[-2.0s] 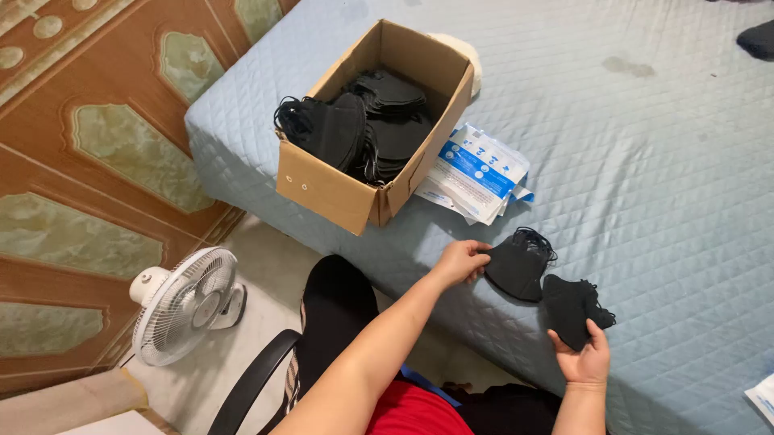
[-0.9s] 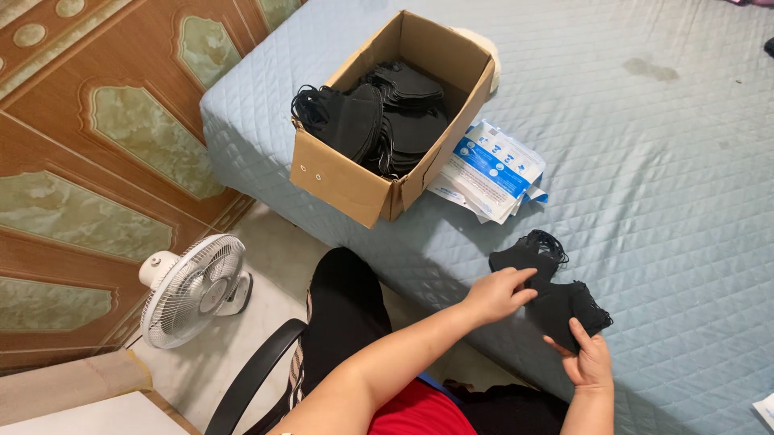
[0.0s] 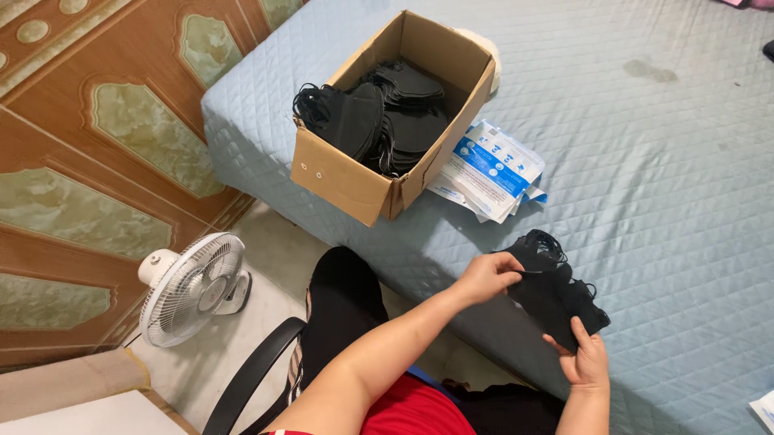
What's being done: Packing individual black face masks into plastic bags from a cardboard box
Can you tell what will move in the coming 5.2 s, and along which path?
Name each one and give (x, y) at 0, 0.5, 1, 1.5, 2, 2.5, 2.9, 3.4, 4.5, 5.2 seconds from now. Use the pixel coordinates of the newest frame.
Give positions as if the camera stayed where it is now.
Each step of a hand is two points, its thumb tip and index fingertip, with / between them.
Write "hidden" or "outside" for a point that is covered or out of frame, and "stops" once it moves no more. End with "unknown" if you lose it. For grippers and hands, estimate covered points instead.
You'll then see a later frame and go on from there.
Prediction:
left hand: (518, 277)/(522, 274) (496, 254)/(499, 247) (495, 261)/(499, 253) (521, 279)/(526, 275) (509, 258)/(523, 263) (526, 243)/(526, 230) (519, 291)/(520, 236) (516, 297)/(522, 245) (529, 263)/(532, 257) (499, 258)/(502, 251)
right hand: (573, 316)/(570, 304) (589, 322)/(583, 311) (582, 322)/(578, 315) (578, 319)/(572, 317) (576, 318)/(570, 317) (576, 318)/(567, 320) (577, 317)/(571, 319) (579, 320)/(573, 316) (577, 316)/(571, 315) (588, 318)/(584, 318)

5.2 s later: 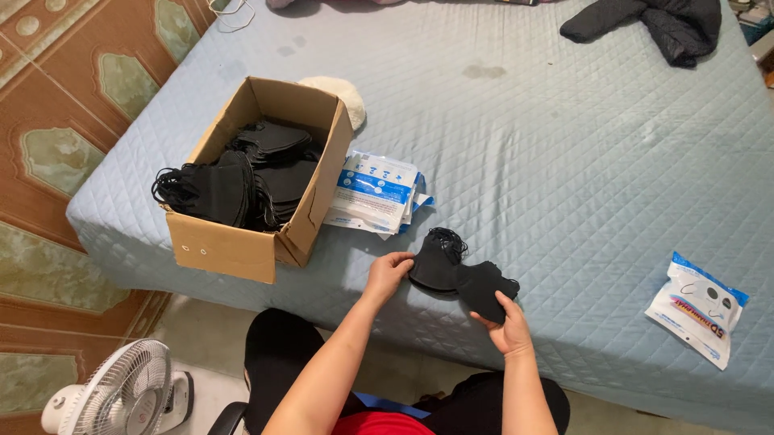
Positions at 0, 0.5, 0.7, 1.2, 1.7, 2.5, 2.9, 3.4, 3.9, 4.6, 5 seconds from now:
bunch of black face masks: (485, 290) (476, 291) (472, 292) (479, 290) (473, 292) (486, 290) (489, 283) (482, 285) (475, 286) (467, 291) (486, 287)
left hand: (412, 263)/(413, 256) (423, 282)/(413, 251) (425, 294)/(418, 250) (428, 293)/(415, 251) (449, 290)/(442, 265) (415, 252)/(413, 246) (405, 264)/(404, 257) (405, 266)/(406, 257) (416, 268)/(418, 257) (430, 279)/(433, 274) (411, 256)/(413, 251)
right hand: (497, 289)/(492, 290) (485, 291)/(478, 288) (482, 291)/(475, 288) (495, 289)/(485, 286) (483, 292)/(476, 295) (493, 293)/(489, 290) (501, 290)/(497, 287) (497, 291)/(492, 288) (485, 294)/(482, 290) (478, 295)/(476, 289) (496, 289)/(488, 286)

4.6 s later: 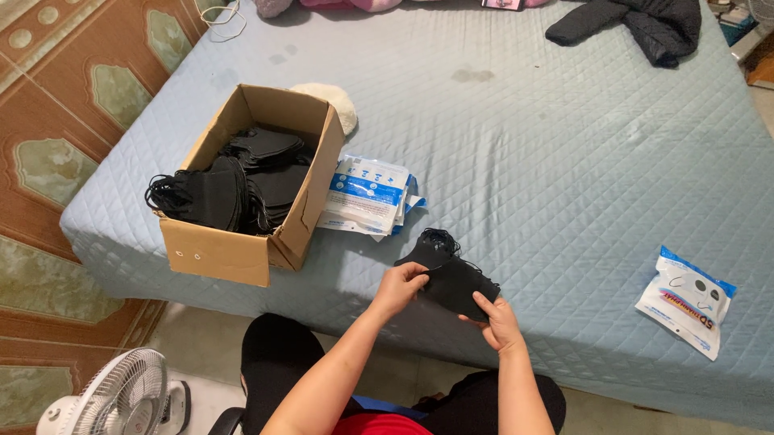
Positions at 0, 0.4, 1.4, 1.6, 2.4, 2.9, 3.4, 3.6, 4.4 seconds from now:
bunch of black face masks: (462, 289) (481, 285) (478, 286) (469, 286) (462, 290) (478, 296) (484, 285) (479, 288) (470, 289)
left hand: (425, 278)/(428, 274) (406, 256)/(408, 251) (402, 266)/(404, 256) (401, 265)/(402, 254) (433, 281)/(430, 276) (416, 258)/(416, 254) (400, 264)/(399, 260) (400, 264)/(399, 260) (402, 264)/(406, 262)
right hand: (473, 292)/(471, 287) (490, 286)/(483, 284) (498, 285)/(487, 282) (489, 286)/(481, 287) (477, 288)/(474, 290) (489, 284)/(480, 286) (504, 282)/(493, 281) (502, 284)/(491, 282) (483, 285)/(477, 286)

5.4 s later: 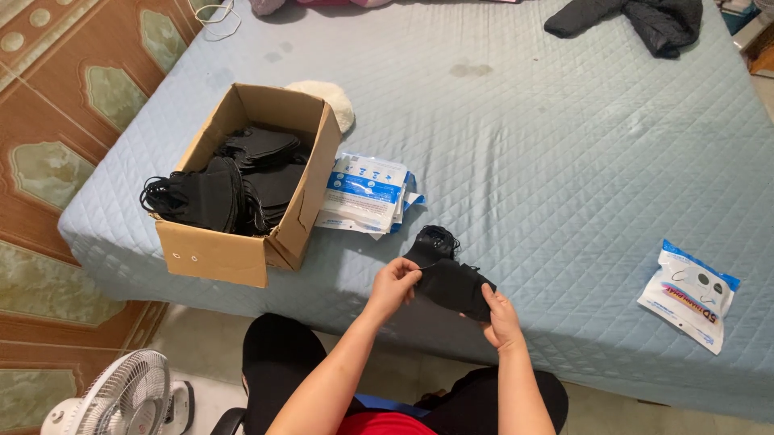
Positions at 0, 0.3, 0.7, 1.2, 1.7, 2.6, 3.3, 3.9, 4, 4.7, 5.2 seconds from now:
stack of black face masks: (431, 250) (431, 250) (431, 250) (426, 261) (430, 277) (386, 340) (328, 424) outside (270, 431) (258, 377) (255, 393)
bunch of black face masks: (466, 291) (498, 285) (480, 287) (437, 270) hidden hidden hidden hidden hidden hidden hidden
left hand: (419, 274)/(417, 270) (399, 248)/(396, 247) (402, 264)/(398, 262) (398, 252)/(398, 253) (425, 287)/(411, 266) (393, 303)/(400, 305) (395, 369)/(394, 327) (369, 375)/(375, 352) (363, 369)/(369, 347) (337, 362)/(344, 340) (338, 367)/(347, 340)
right hand: (482, 282)/(472, 285) (512, 281)/(498, 283) (493, 279)/(485, 277) (438, 262)/(453, 275) (438, 281)/(460, 269) (427, 310)/(429, 320) (395, 349)/(402, 355) (372, 353)/(369, 347) (367, 335)/(367, 324) (368, 212)/(369, 214) (362, 210)/(368, 213)

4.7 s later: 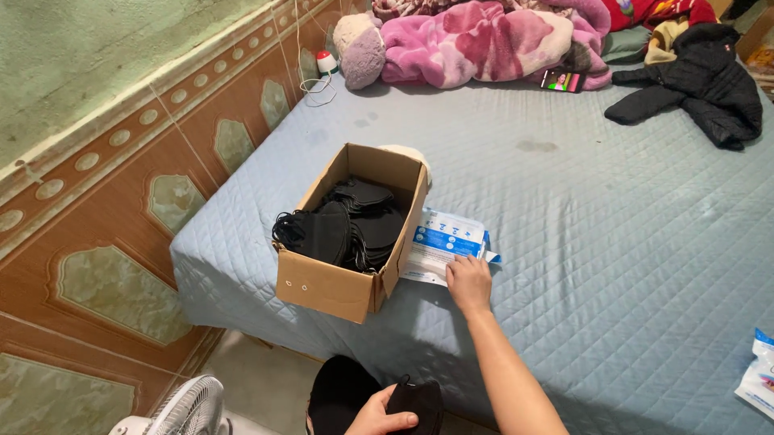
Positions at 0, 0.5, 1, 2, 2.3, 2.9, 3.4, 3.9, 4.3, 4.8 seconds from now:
stack of black face masks: (416, 406) (419, 408) (444, 406) (457, 430) (459, 434) outside hidden hidden hidden hidden
white and blue plastic mask bag: (445, 247) (444, 244) (499, 302) (484, 377) (501, 396) (484, 392) (481, 403) (473, 407) (493, 411) outside
left hand: (418, 415)/(421, 393) (421, 421)/(426, 394) (448, 408)/(446, 378) (466, 415)/(461, 377) (472, 412)/(474, 390) (476, 415)/(481, 404) (476, 418)/(468, 410) (504, 428)/(501, 407) outside/(513, 429) (463, 411)/(454, 413)
right hand: (449, 266)/(449, 268) (444, 264)/(448, 267) (500, 330)/(505, 334) (481, 418)/(480, 422) (480, 433)/outside (488, 426)/(488, 432) (487, 432)/outside (493, 427)/(488, 417) (511, 413)/(512, 423) (563, 425)/(503, 420)

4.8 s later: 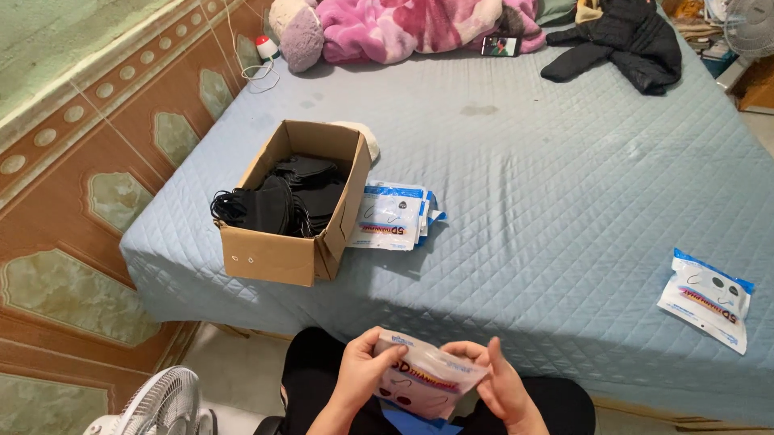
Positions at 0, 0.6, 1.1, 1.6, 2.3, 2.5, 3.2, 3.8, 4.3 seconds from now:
white and blue plastic mask bag: (422, 383) (425, 385) (426, 379) (430, 379) (439, 343) (486, 308) (618, 271) stops
white and blue plastic mask bag: (705, 300) (705, 300) (705, 300) (705, 300) (705, 300) (705, 300) (705, 300) (726, 292) (726, 290)
left hand: (405, 349)/(396, 353) (405, 348)/(404, 353) (405, 346)/(401, 337) (398, 342)/(383, 361) (400, 337)/(403, 327) (391, 336)/(392, 322) (401, 335)/(402, 327) (422, 341)/(424, 335) (442, 345)/(447, 340)
right hand: (489, 345)/(443, 354) (453, 358)/(443, 354) (454, 362)/(447, 357) (468, 355)/(465, 352) (473, 355)/(466, 341) (514, 330)/(516, 324) (627, 299)/(629, 304) (685, 302)/(678, 296) (578, 286)/(586, 268)

